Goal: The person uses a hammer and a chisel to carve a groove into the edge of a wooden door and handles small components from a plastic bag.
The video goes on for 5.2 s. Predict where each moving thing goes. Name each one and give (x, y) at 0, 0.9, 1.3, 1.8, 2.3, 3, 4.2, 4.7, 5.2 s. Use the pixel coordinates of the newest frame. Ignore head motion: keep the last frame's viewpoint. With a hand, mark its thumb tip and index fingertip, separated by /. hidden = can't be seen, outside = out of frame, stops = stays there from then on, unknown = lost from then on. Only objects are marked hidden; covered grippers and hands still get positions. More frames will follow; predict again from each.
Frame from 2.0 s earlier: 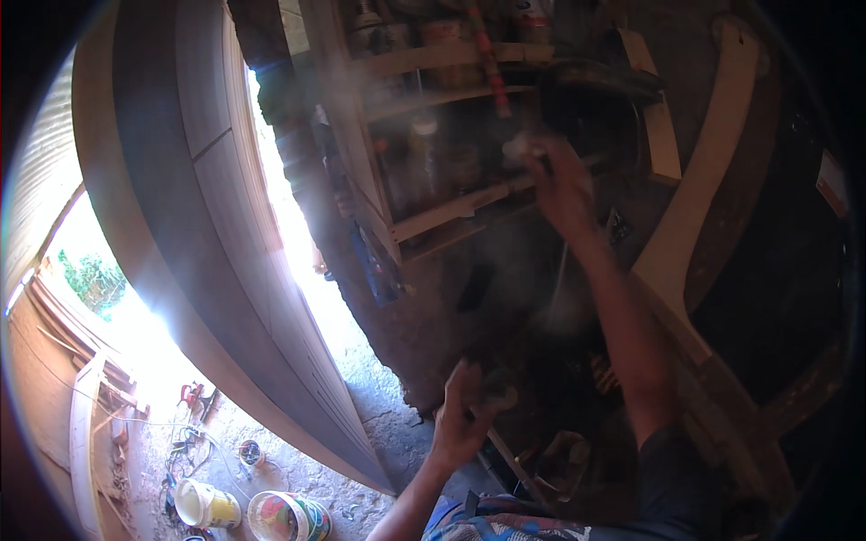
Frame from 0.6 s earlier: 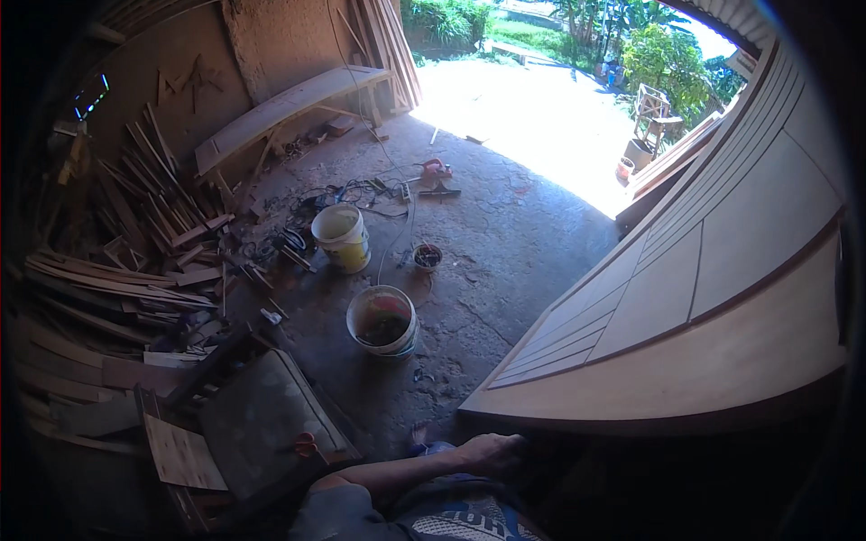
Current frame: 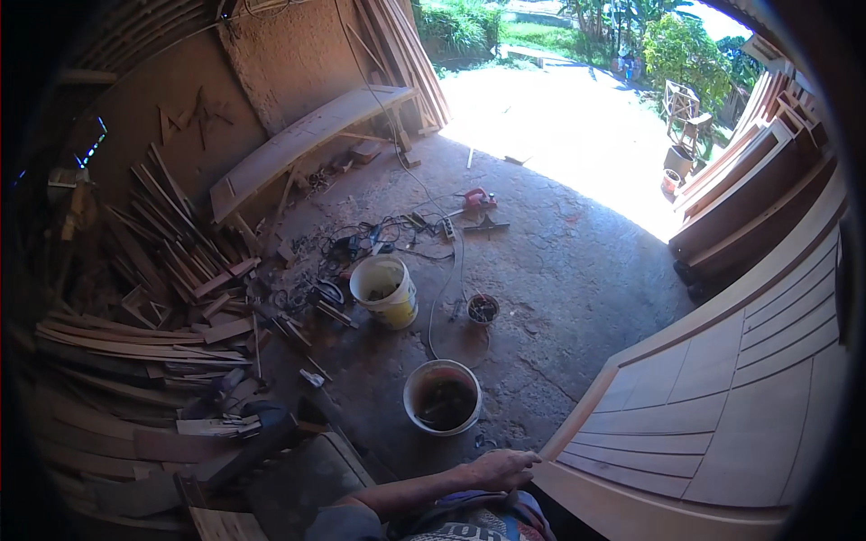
pale wooden door with grooved panels: (304, 138) (304, 138) (304, 138) (304, 138) (304, 138) (304, 138) (304, 138) (293, 151) (299, 180)
left hand: (531, 477)/(537, 462) (457, 331)/(456, 337) (483, 241)/(483, 244) (487, 210)/(487, 214) (482, 192)/(485, 194) (386, 137)/(385, 141) (300, 172)/(305, 177) (301, 160)/(304, 173) unknown
right hand: (540, 457)/(544, 446) (631, 312)/(633, 313) (603, 259)/(604, 262) (586, 186)/(587, 189) (512, 136)/(511, 139) (413, 118)/(412, 120) (324, 120)/(323, 119) (309, 123)/(308, 121) (302, 128)/(309, 130)

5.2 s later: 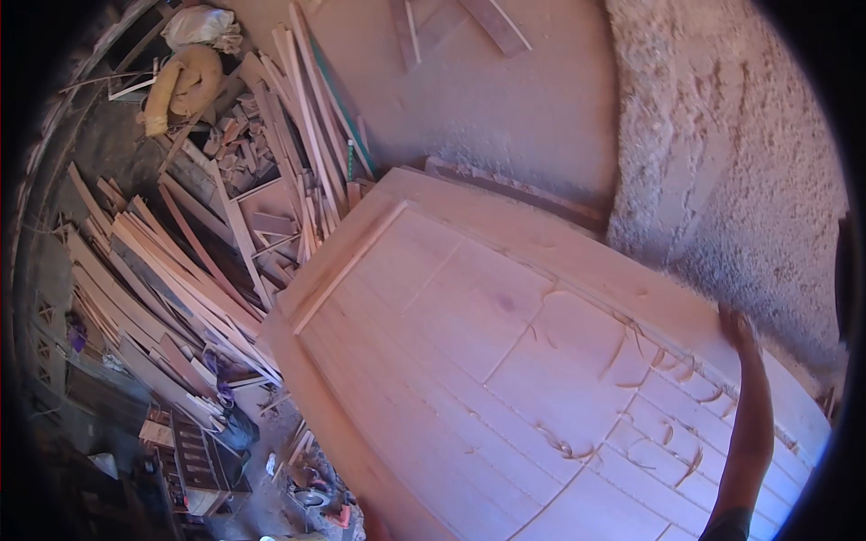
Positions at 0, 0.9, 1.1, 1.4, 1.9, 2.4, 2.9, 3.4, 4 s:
pale wooden door with grooved panels: (541, 385) (586, 353) (586, 382) (672, 305) (776, 259) hidden hidden hidden hidden
right hand: (723, 303)/(726, 316) (830, 234)/(831, 274) unknown

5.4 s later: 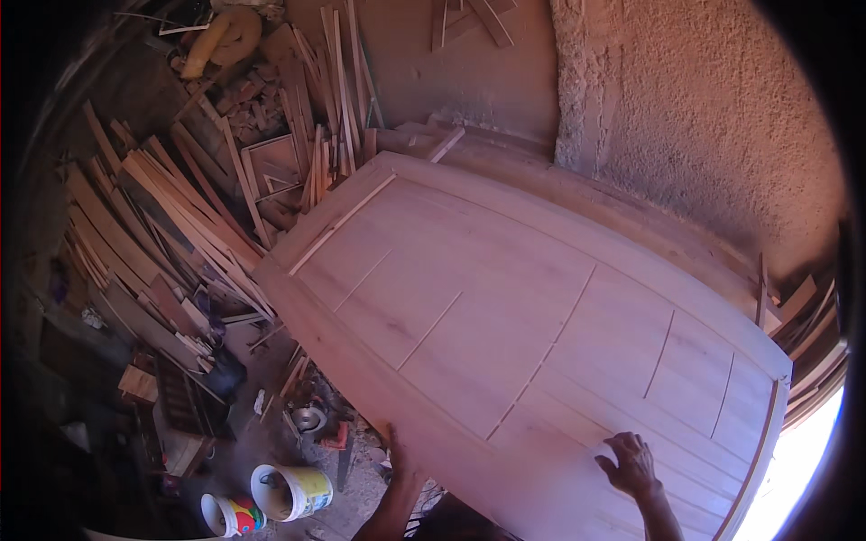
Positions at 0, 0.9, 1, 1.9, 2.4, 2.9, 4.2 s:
pale wooden door with grooved panels: (528, 358) (514, 349) (518, 345) (540, 325) (548, 324) (593, 306) (593, 306)
left hand: (390, 426)/(413, 414) (400, 433)/(422, 427) (403, 431)/(426, 426) (466, 386)/(476, 382) (479, 384)/(490, 385) (499, 444)/(501, 444) outside
right hand: (599, 462)/(609, 444) (658, 250)/(664, 267) (659, 248)/(665, 265) (699, 236)/(706, 252) (704, 241)/(711, 233) (656, 319)/(660, 305) (471, 516)/(471, 513)

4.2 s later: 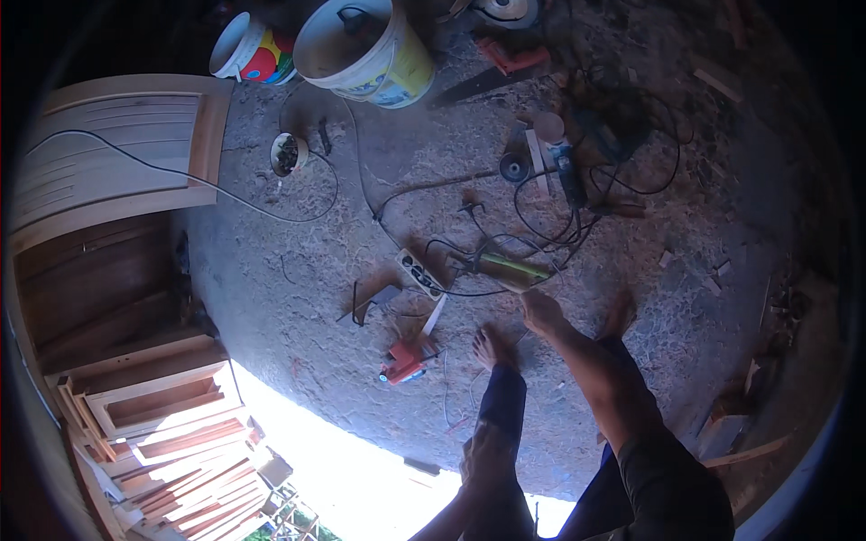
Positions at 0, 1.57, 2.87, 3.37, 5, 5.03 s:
hammer with green handle: (509, 262) (697, 535) outside outside outside outside
wide chisel with wooden handle: (511, 283) (749, 535) outside outside outside outside
left hand: (511, 448)/(496, 427) (530, 487)/(550, 456) outside outside outside outside
right hand: (523, 310)/(526, 307) outside/(716, 530) outside outside outside outside

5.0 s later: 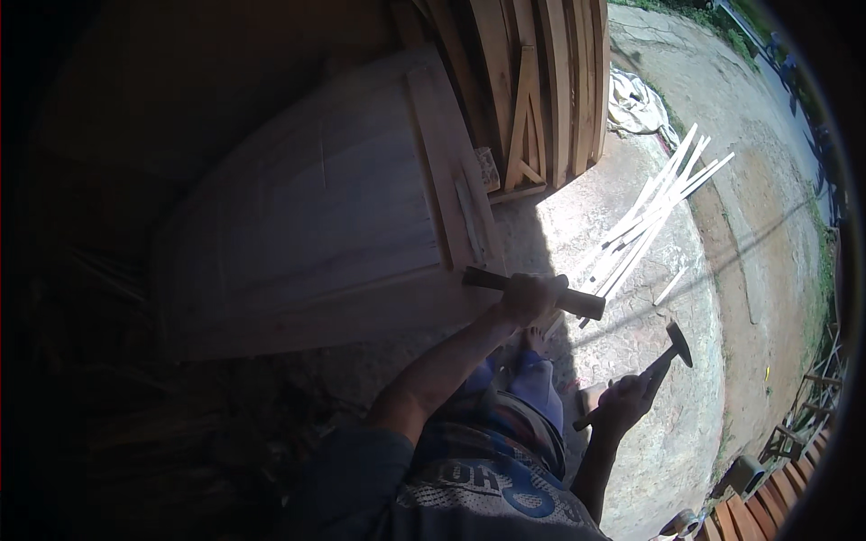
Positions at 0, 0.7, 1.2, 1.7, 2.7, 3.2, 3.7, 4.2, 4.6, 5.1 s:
hammer with green handle: (645, 372) (647, 374) (645, 324) (654, 175) (405, 116) (342, 181) (321, 207) (325, 298) (301, 208) (413, 95)
wide chisel with wooden handle: (534, 292) (559, 282) (558, 270) (546, 202) (446, 216) (423, 243) (394, 282) (401, 292) (401, 248) (455, 202)
left hand: (560, 299)/(555, 291) (585, 288)/(581, 282) (589, 275)/(583, 265) (566, 206)/(553, 195) (450, 193)/(445, 196) (415, 226)/(410, 230) (391, 271)/(382, 276) (396, 283)/(388, 288) (399, 235)/(396, 237) (460, 184)/(460, 184)
right hand: (617, 367)/(627, 348) (644, 377)/(652, 362) (642, 323)/(652, 301) (644, 191)/(646, 163) (435, 135)/(406, 133) (364, 180)/(335, 181) (343, 210)/(319, 207) (329, 277)/(316, 299) (328, 205)/(312, 217) (441, 115)/(429, 111)

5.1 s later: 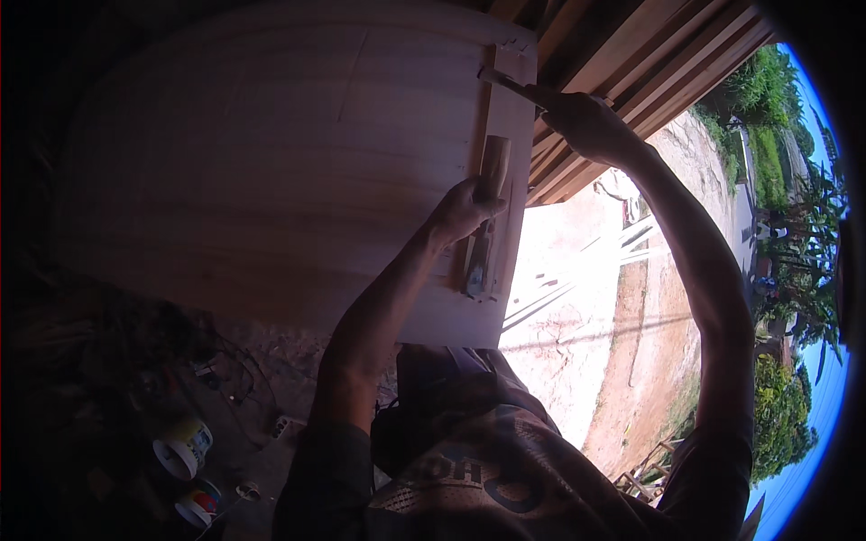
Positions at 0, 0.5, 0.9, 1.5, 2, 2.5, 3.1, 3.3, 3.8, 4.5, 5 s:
hammer with green handle: (525, 91) (636, 201) (617, 288) (458, 339) (509, 338) (471, 368) (470, 345) (461, 343) (509, 248) (567, 237) (522, 117)
wide chisel with wooden handle: (486, 216) (532, 253) (536, 272) (442, 168) (458, 229) (419, 271) (361, 312) (385, 312) (369, 331) (539, 196) (498, 189)
left hand: (505, 205)/(497, 200) (558, 258)/(551, 251) (560, 278)/(555, 271) (477, 164)/(461, 150) (488, 228)/(470, 218) (450, 265)/(434, 254) (388, 297)/(371, 284) (408, 302)/(391, 290) (394, 316)/(374, 312) (547, 205)/(561, 187) (519, 180)/(510, 155)
right hand: (543, 135)/(526, 116) (627, 229)/(626, 203) (615, 299)/(616, 281) (476, 353)/(470, 324) (511, 345)/(511, 320) (485, 380)/(473, 360) (496, 343)/(474, 331) (480, 347)/(459, 339) (523, 274)/(510, 250) (566, 249)/(557, 246) (543, 143)/(531, 119)

